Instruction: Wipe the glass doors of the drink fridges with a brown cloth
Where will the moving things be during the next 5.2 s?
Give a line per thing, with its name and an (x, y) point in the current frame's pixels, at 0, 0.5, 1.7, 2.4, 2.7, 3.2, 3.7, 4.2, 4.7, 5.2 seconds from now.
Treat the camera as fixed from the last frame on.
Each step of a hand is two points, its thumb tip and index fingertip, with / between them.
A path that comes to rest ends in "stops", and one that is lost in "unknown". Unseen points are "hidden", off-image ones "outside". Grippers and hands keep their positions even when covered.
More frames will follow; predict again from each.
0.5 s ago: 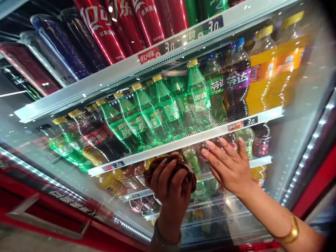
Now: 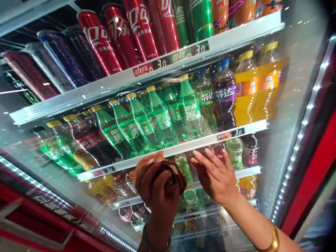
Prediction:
brown cloth: (160, 172) (178, 168) (214, 147) (236, 160) (243, 145) (275, 141) outside (304, 147) (283, 157) (275, 166)
left hand: (177, 176)/(178, 175) (197, 175)/(200, 174) (237, 160)/(243, 156) (258, 171)/(261, 168) (273, 162)/(280, 156) (307, 154)/(316, 144) (323, 171)/(321, 142) (273, 184)/(274, 160) (255, 178)/(253, 158) (245, 179)/(241, 162)
right hand: (198, 168)/(191, 160) (217, 164)/(209, 159) (250, 153)/(253, 145) (262, 157)/(263, 144) (272, 157)/(276, 144) outside (322, 190)/(335, 162) (284, 163)/(292, 152) (272, 171)/(272, 164) (269, 176)/(272, 171)

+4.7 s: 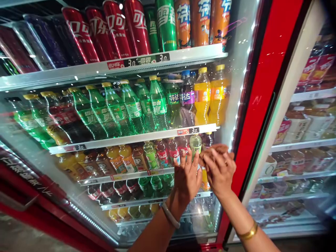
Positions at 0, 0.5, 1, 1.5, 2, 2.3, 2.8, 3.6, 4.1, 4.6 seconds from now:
brown cloth: (216, 153) (211, 160) (202, 164) (199, 164) (195, 163) (204, 151) (191, 151) (164, 175) (146, 181) (138, 182)
left hand: (199, 168)/(197, 152) (189, 167)/(186, 153) (186, 164)/(186, 152) (183, 166)/(185, 153) (176, 168)/(177, 156) (172, 169)/(173, 157) (158, 172)/(158, 159) (142, 176)/(139, 165) (126, 180)/(120, 170) (112, 182)/(103, 172)
right hand: (210, 164)/(206, 157) (208, 168)/(205, 162) (200, 172)/(195, 166) (197, 172)/(192, 166) (195, 172)/(188, 167) (196, 162)/(194, 154) (184, 163)/(179, 155) (165, 181)/(153, 178) (146, 184)/(135, 183) (140, 186)/(127, 184)

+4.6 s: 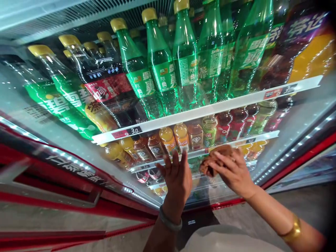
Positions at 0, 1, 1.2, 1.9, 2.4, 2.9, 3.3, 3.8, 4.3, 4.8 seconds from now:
brown cloth: (216, 158) (193, 160) (184, 156) (190, 167) (179, 170) (162, 176) (146, 188) (142, 190) (159, 182) (166, 180)
left hand: (182, 163)/(184, 153) (166, 169)/(166, 162) (168, 170)/(165, 162) (168, 169)/(160, 162) (164, 174)/(162, 159) (147, 182)/(144, 168) (137, 189)/(134, 176) (139, 195)/(134, 183) (148, 191)/(139, 182) (154, 189)/(141, 182)
right hand: (218, 162)/(207, 162) (192, 167)/(181, 167) (183, 166)/(172, 165) (196, 173)/(183, 174) (185, 176)/(171, 176) (165, 180)/(150, 179) (149, 191)/(135, 190) (147, 194)/(135, 193) (161, 187)/(148, 186) (167, 187)/(155, 186)

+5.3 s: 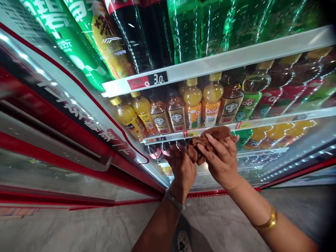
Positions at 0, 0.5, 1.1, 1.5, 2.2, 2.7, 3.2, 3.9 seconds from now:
brown cloth: (209, 142) (227, 137) (226, 146) (228, 143) (267, 129) (259, 136) (255, 145) (260, 140)
left hand: (190, 157)/(184, 145) (203, 154)/(199, 145) (213, 153)/(210, 140) (215, 155)/(215, 142) (237, 149)/(241, 133) (238, 149)/(241, 135) (245, 150)/(247, 136) (245, 148)/(256, 135)
right hand: (206, 153)/(195, 149) (218, 151)/(215, 146) (223, 154)/(217, 150) (228, 152)/(223, 147) (262, 144)/(263, 137) (260, 147)/(261, 140) (258, 155)/(248, 149) (263, 150)/(258, 146)

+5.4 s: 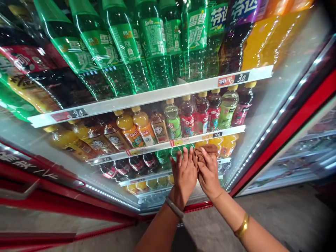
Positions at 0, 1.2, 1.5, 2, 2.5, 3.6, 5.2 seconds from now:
brown cloth: (205, 154) (234, 143) (236, 148) (238, 146) (244, 145) (242, 145) (249, 152)
left hand: (191, 162)/(191, 150) (222, 155)/(222, 144) (223, 155)/(225, 143) (223, 153)/(228, 141) (227, 153)/(233, 142) (225, 157)/(228, 144) (228, 161)/(231, 147)
right hand: (203, 163)/(199, 156) (239, 152)/(230, 151) (241, 155)/(233, 152) (236, 156)/(229, 152) (240, 154)/(232, 151) (233, 158)/(227, 153) (232, 161)/(237, 150)

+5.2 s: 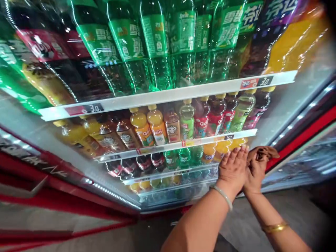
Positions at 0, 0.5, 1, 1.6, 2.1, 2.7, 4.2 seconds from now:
brown cloth: (261, 155) (249, 157) (258, 156) (253, 157) (257, 157) (253, 159) (241, 165)
left hand: (239, 163)/(243, 149) (229, 168)/(235, 155) (239, 164)/(244, 152) (240, 157)/(249, 151) (241, 159)/(247, 150) (239, 160)/(246, 151) (223, 167)/(229, 158)
right hand: (242, 163)/(249, 152) (236, 168)/(237, 157) (248, 163)/(254, 158) (251, 161)/(249, 156) (251, 159)/(250, 154) (245, 162)/(249, 155) (238, 165)/(235, 157)

